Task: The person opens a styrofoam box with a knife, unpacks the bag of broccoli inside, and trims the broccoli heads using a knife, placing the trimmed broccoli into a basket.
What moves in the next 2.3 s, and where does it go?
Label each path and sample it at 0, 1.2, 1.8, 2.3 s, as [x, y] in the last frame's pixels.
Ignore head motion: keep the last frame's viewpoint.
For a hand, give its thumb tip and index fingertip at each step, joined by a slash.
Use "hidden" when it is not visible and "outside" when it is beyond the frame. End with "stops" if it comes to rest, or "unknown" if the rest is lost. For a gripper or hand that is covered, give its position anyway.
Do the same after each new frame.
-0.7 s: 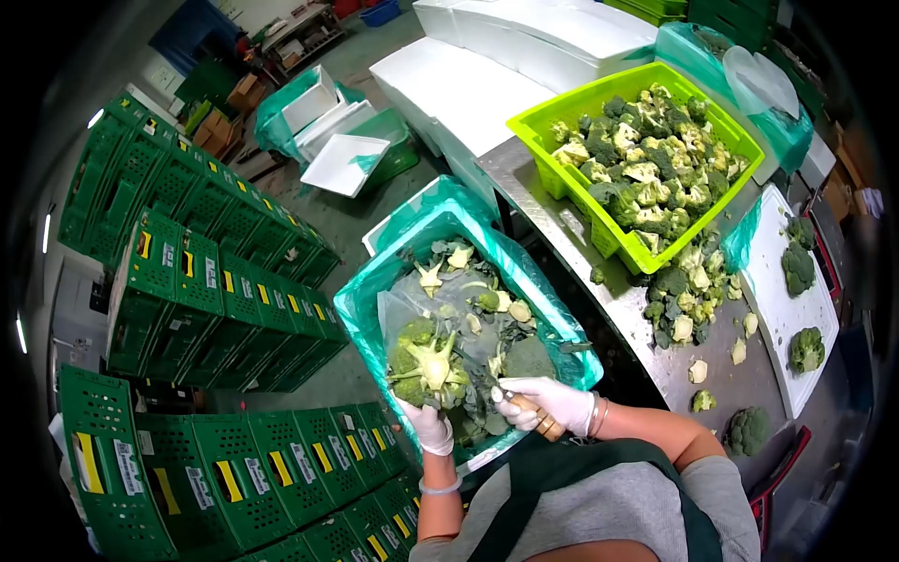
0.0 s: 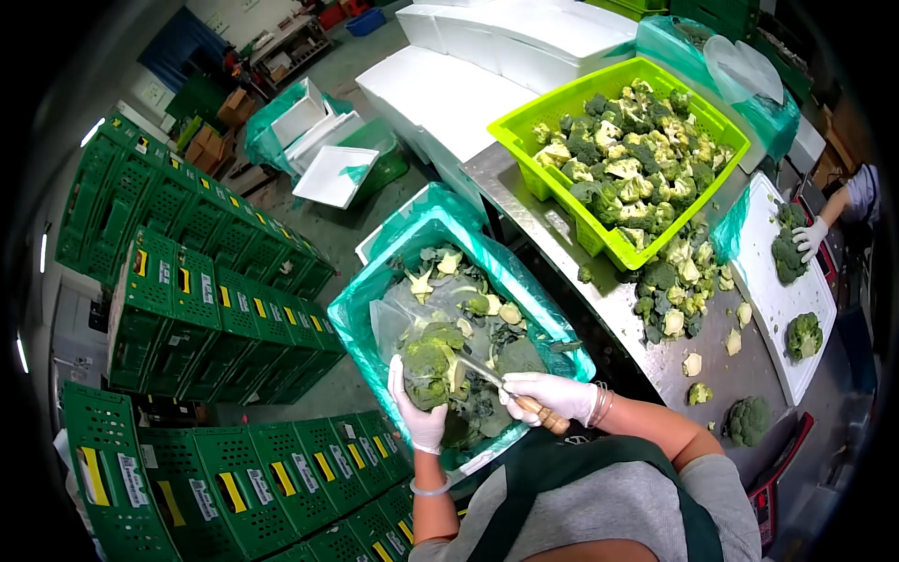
large broccoli head: [433, 365] [446, 373] [457, 355] [472, 351]
knife with wooden handle: [511, 392] [480, 337] [536, 317] [507, 339]
left hand: [436, 396]/[398, 362] [458, 393]/[421, 378] [444, 375]/[440, 357] [489, 383]/[456, 349]
right hand: [509, 385]/[508, 403] [472, 360]/[482, 354] [522, 322]/[521, 330] [488, 349]/[483, 334]

